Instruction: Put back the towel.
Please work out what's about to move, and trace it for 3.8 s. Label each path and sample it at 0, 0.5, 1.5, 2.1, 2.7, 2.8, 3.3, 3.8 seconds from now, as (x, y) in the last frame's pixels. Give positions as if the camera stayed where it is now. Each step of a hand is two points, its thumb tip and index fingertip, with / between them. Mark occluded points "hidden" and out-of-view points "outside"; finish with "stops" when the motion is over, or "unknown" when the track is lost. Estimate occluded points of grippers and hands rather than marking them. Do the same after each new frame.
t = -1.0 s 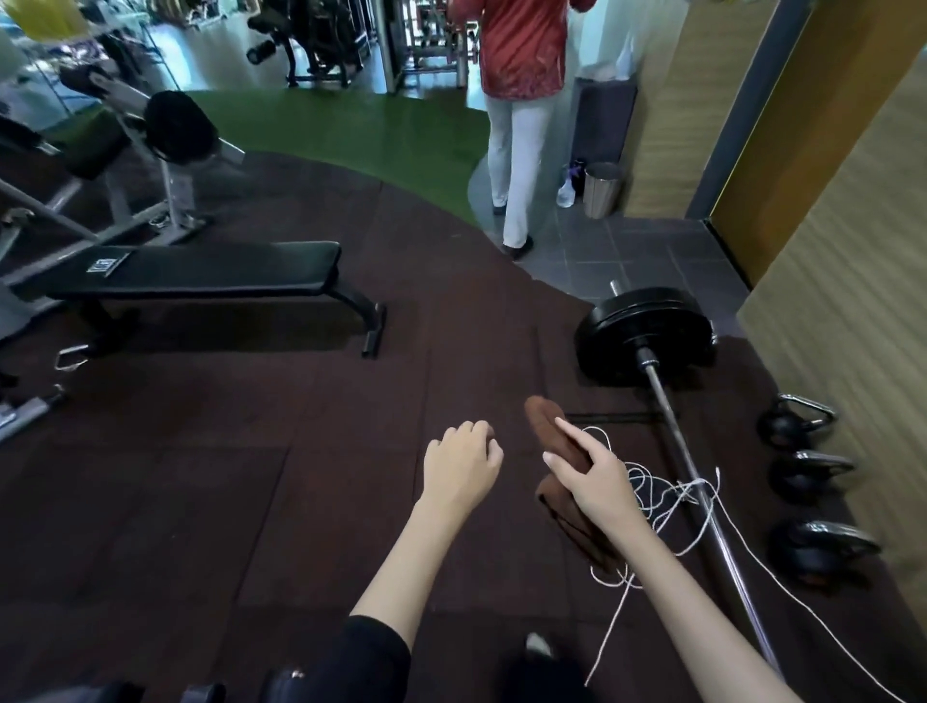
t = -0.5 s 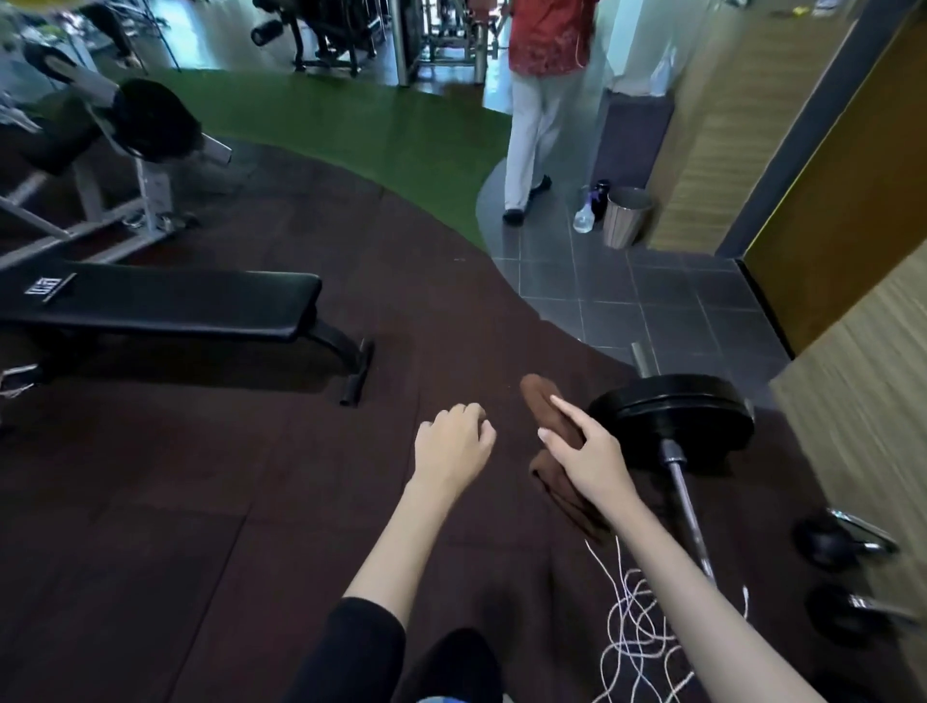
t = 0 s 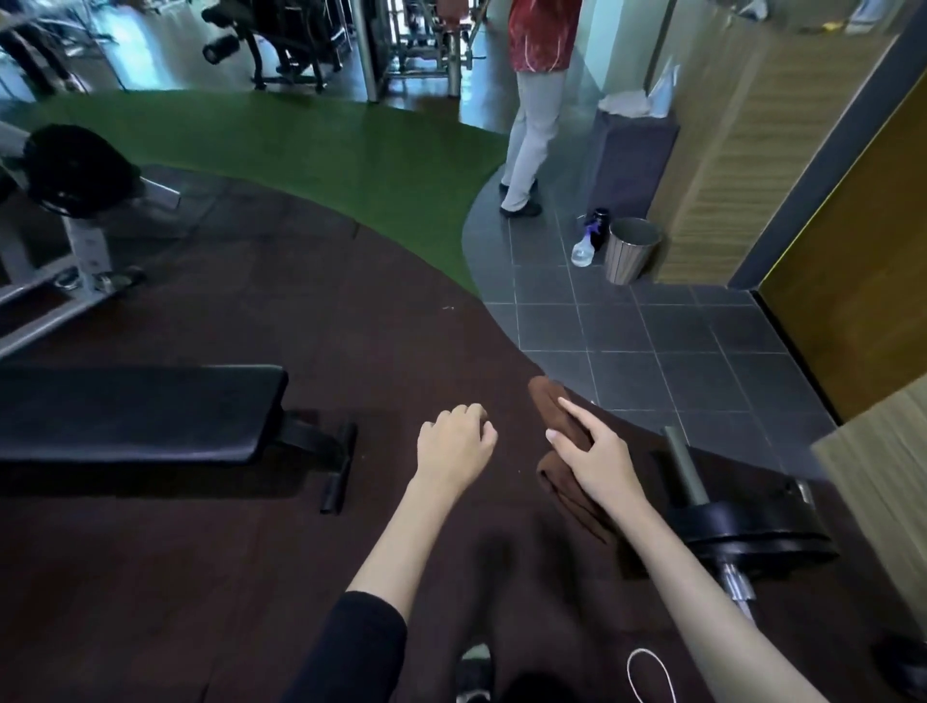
brown towel: (568, 458) (526, 252) (502, 122) (537, 82) (568, 72) (577, 72) (603, 76) (622, 94)
left hand: (484, 420)/(480, 418) (478, 236)/(476, 240) (478, 106)/(477, 115) (523, 65)/(523, 72) (563, 55)/(565, 60) (572, 53)/(575, 60) (608, 57)/(608, 64) (621, 82)/(628, 85)
right hand: (549, 432)/(556, 398) (513, 235)/(520, 219) (498, 109)/(506, 104) (535, 72)/(543, 67) (571, 62)/(582, 61) (580, 63)/(591, 62) (608, 69)/(620, 69) (624, 91)/(637, 91)

